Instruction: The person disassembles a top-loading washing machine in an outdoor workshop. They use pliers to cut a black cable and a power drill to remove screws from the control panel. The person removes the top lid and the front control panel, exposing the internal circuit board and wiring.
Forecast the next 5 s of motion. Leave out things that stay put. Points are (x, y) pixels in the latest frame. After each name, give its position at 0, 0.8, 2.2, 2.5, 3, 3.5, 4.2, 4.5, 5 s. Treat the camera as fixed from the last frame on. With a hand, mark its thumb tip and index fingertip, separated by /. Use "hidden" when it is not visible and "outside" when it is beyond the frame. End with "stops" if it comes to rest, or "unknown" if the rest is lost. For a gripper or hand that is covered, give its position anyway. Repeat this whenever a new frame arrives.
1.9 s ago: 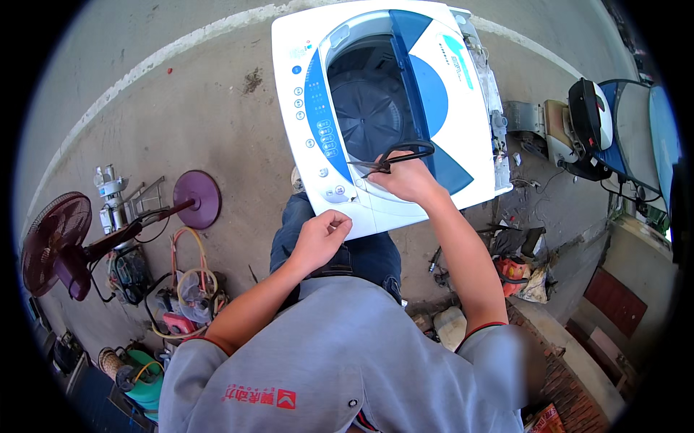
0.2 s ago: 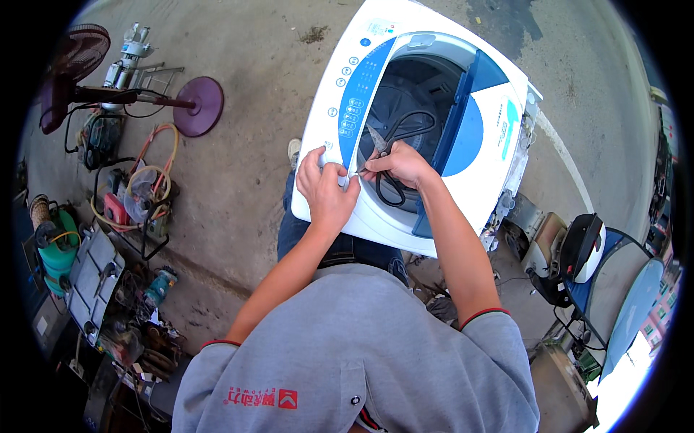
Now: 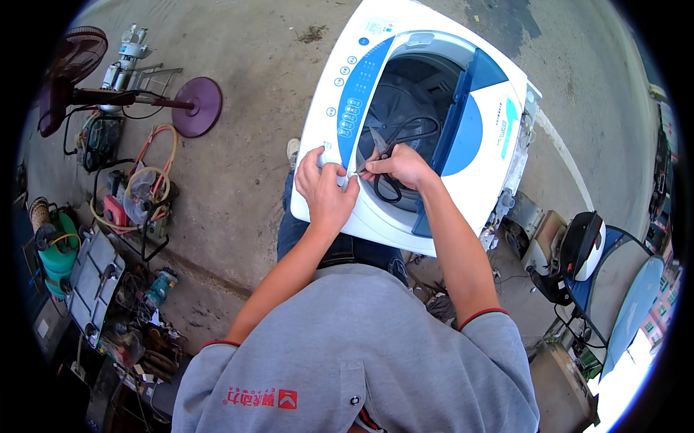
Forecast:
black-handled scissors: (388, 154) (387, 155) (388, 154) (383, 155) (379, 150) (376, 158) (375, 152) (373, 150) (363, 152)
right hand: (368, 164)/(367, 167) (369, 164)/(368, 164) (367, 163)/(367, 163) (365, 159)/(364, 161) (361, 164)/(361, 164) (355, 161)/(354, 162) (355, 157)/(352, 159) (349, 160)/(351, 161) (345, 158)/(342, 161)

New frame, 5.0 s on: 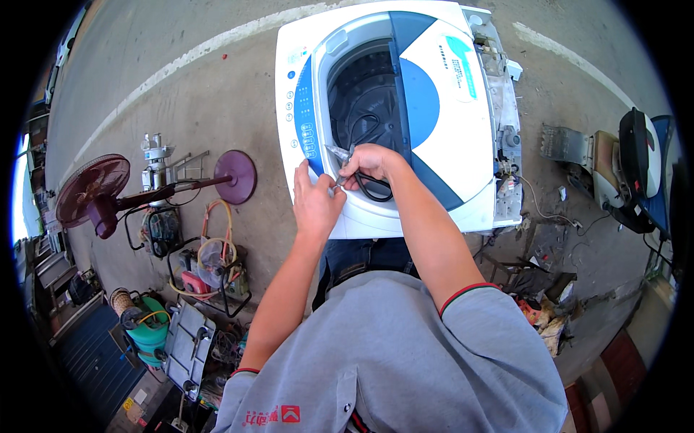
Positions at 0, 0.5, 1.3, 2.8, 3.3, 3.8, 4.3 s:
black-handled scissors: (355, 161) (372, 138) (374, 178) (301, 174) (266, 164) (259, 177) (257, 225)
left hand: (336, 189)/(329, 186) (338, 193)/(332, 191) (250, 196)/(250, 189) (277, 75)/(282, 75) (281, 58)/(286, 60) (285, 54)/(286, 57) (235, 189)/(235, 187)
right hand: (340, 174)/(340, 177) (349, 155)/(353, 158) (354, 159)/(353, 164) (303, 150)/(305, 152) (276, 141)/(279, 144) (272, 158)/(273, 158) (268, 219)/(281, 207)

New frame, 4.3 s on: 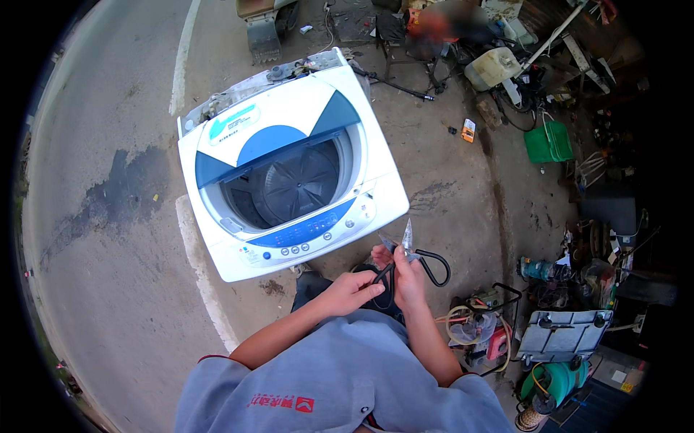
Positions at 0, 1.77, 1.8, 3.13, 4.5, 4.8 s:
black-handled scissors: (407, 259) (551, 152) (550, 151) hidden hidden hidden
left hand: (379, 288)/(377, 290) (525, 128)/(520, 131) (524, 128)/(519, 132) (512, 177)/(507, 180) (542, 113)/(537, 112) (514, 84)/(498, 83)
right hand: (398, 248)/(385, 242) (550, 151)/(547, 155) (550, 151)/(547, 154) (569, 183)/(573, 185) (541, 107)/(540, 112) (506, 78)/(502, 77)

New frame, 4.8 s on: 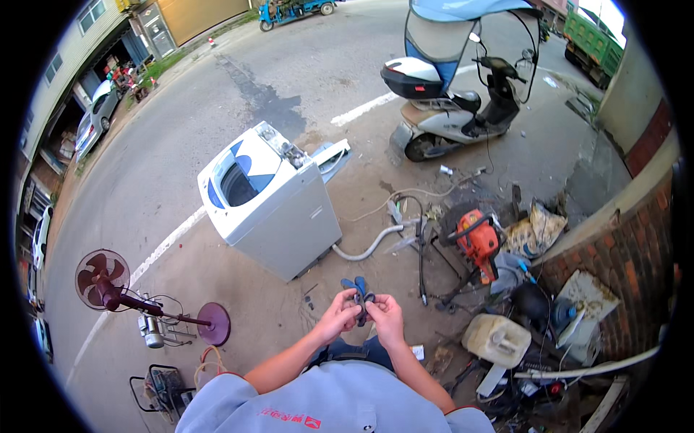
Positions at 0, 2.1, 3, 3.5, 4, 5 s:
left hand: (357, 308)/(356, 294) (345, 138)/(343, 141) (318, 185)/(316, 185) (320, 142)/(319, 144) (316, 146)/(319, 147) (306, 148)/(315, 151)
right hand: (368, 302)/(370, 299) (343, 137)/(348, 138) (326, 133)/(329, 137) (319, 137)/(319, 144) (319, 142)/(320, 146) (319, 150)/(321, 150)

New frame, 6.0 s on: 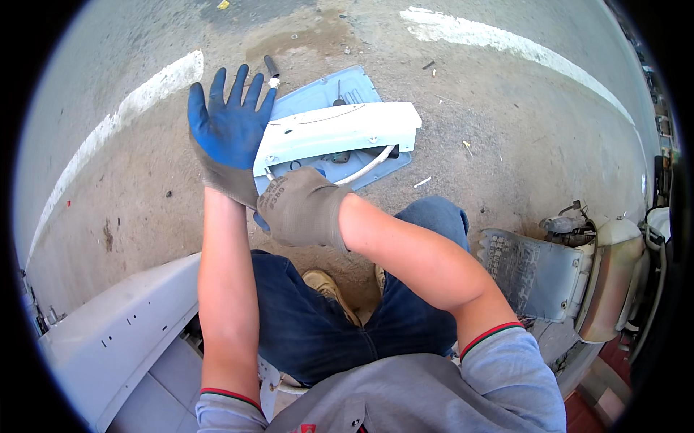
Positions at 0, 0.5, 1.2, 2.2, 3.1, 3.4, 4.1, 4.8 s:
green cordless drill: (343, 155) (343, 155) (347, 139) (526, 232) hidden hidden hidden hidden
white plastic cover panel with hose: (331, 128) (327, 132) (327, 111) (317, 135) stops
left hand: (201, 86)/(235, 70) (370, 186)/(356, 170) (360, 168)/(349, 157) (378, 266)/(364, 245) outside outside unknown
right hand: (271, 213)/(285, 206) (423, 151)/(419, 159) (367, 161)/(369, 139) (520, 278)/(530, 240) unknown

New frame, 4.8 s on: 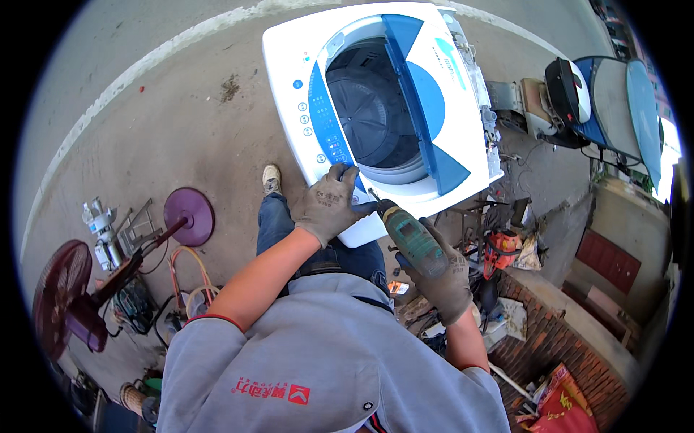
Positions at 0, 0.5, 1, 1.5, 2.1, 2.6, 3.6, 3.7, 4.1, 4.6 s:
green cordless drill: (411, 239) (391, 240) (393, 243) (374, 247) (386, 250) (390, 254) (390, 265) (396, 275) (418, 298) (415, 328)
left hand: (370, 208)/(352, 168) (357, 208)/(356, 172) (355, 207)/(368, 184) (358, 202)/(369, 186) (358, 201)/(369, 186) (356, 199)/(376, 184) (358, 199)/(363, 181) (358, 195)/(362, 182) (357, 183)/(354, 168) (355, 174)/(354, 160)
right hand: (404, 261)/(425, 221) (370, 263)/(404, 227) (366, 257)/(382, 240) (346, 250)/(372, 240) (357, 252)/(381, 237) (361, 257)/(381, 243) (364, 279)/(388, 254) (367, 290)/(395, 265) (399, 307)/(418, 287) (402, 331)/(413, 319)

